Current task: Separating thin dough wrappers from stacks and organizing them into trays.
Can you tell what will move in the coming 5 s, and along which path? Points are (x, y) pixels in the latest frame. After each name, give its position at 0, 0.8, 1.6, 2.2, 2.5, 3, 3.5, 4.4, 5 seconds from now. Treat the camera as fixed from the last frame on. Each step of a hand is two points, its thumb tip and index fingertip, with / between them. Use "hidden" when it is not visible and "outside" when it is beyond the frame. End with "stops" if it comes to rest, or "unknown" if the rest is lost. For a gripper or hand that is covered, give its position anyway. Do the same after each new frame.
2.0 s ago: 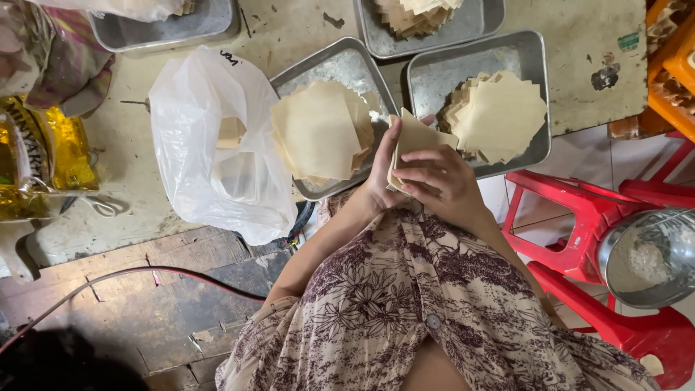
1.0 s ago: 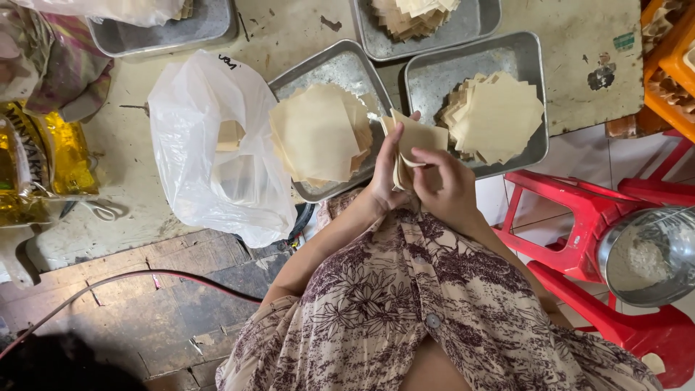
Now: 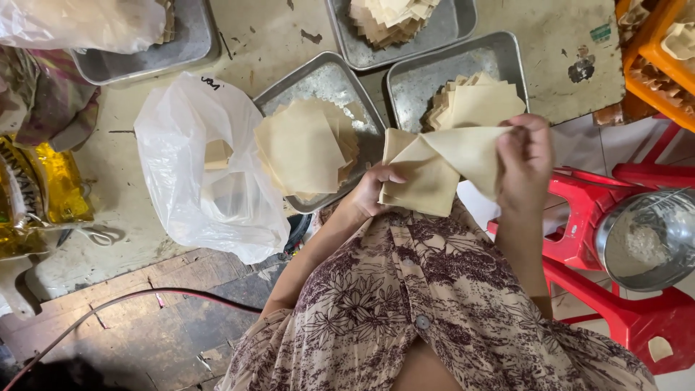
stack of square dough wrappers: (418, 176) (408, 161) (416, 168) (413, 162) (413, 160) (413, 166) (415, 147) stops
single square dough wrapper: (472, 154) (496, 117) (481, 107) hidden hidden hidden hidden hidden hidden
single square dough wrapper: hidden hidden (424, 168) (487, 107) (481, 112) stops
left hand: (398, 181)/(412, 169) (380, 176)/(393, 165) (399, 171)/(411, 166) (391, 147)/(415, 121) (378, 126)/(417, 121) (388, 136)/(426, 136) (391, 126)/(427, 136) (392, 135)/(426, 140) (388, 131)/(423, 137)
right hand: (503, 136)/(515, 123) (522, 111)/(553, 90) (431, 158)/(443, 139) (507, 119)/(517, 117) (502, 120)/(520, 100) (409, 139)/(415, 124) (389, 196)/(389, 152) (393, 180)/(386, 171) (394, 185)/(384, 170)

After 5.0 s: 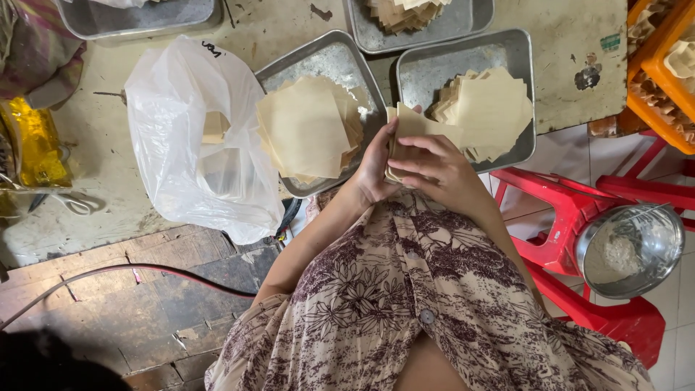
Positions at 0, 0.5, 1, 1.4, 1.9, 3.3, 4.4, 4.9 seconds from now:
single square dough wrapper: hidden hidden hidden hidden hidden hidden (433, 122) (538, 129)
left hand: (396, 124)/(431, 134) (397, 125)/(416, 145) (392, 124)/(394, 153) (396, 124)/(400, 150) (395, 132)/(419, 140) (401, 132)/(411, 147) (434, 142)/(433, 126) (405, 158)/(410, 148)
right hand: (400, 181)/(391, 164) (407, 162)/(399, 144) (406, 160)/(395, 151) (415, 155)/(405, 144) (416, 156)/(405, 150) (419, 153)/(409, 150) (440, 144)/(439, 126) (595, 123)/(615, 111)

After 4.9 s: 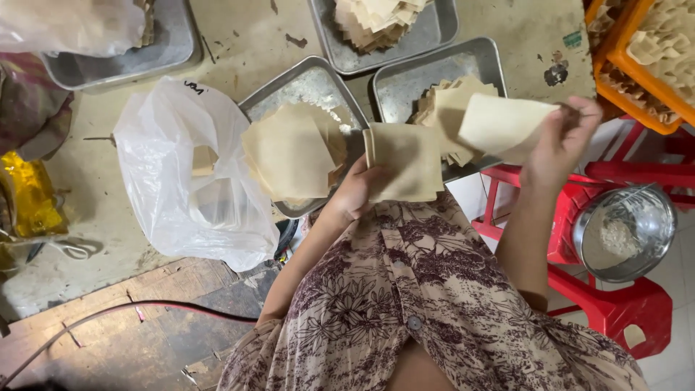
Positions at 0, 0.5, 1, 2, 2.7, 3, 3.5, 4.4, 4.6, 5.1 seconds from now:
stack of square dough wrappers: (404, 162) (389, 152) (401, 151) (375, 146) (396, 154) (395, 140) (399, 147) (393, 152) (403, 155) (395, 155)
single square dough wrapper: (505, 127) (462, 119) (462, 119) hidden hidden hidden hidden hidden hidden hidden
single square dough wrapper: hidden hidden hidden hidden hidden hidden (403, 136) (466, 115) stops
left hand: (386, 168)/(390, 158) (374, 155)/(372, 141) (376, 144)/(384, 140) (350, 121)/(354, 132) (368, 134)/(387, 134) (364, 122)/(382, 126) (387, 149)/(391, 132) (363, 128)/(363, 136) (374, 142)/(385, 138) (377, 136)/(388, 140)
right hand: (558, 116)/(573, 104) (503, 118)/(526, 110) (492, 121)/(536, 101) (477, 131)/(487, 127) (399, 170)/(409, 120) (377, 187)/(374, 143) (407, 149)/(409, 148) (500, 125)/(530, 105) (458, 138)/(472, 109) (464, 139)/(471, 125)

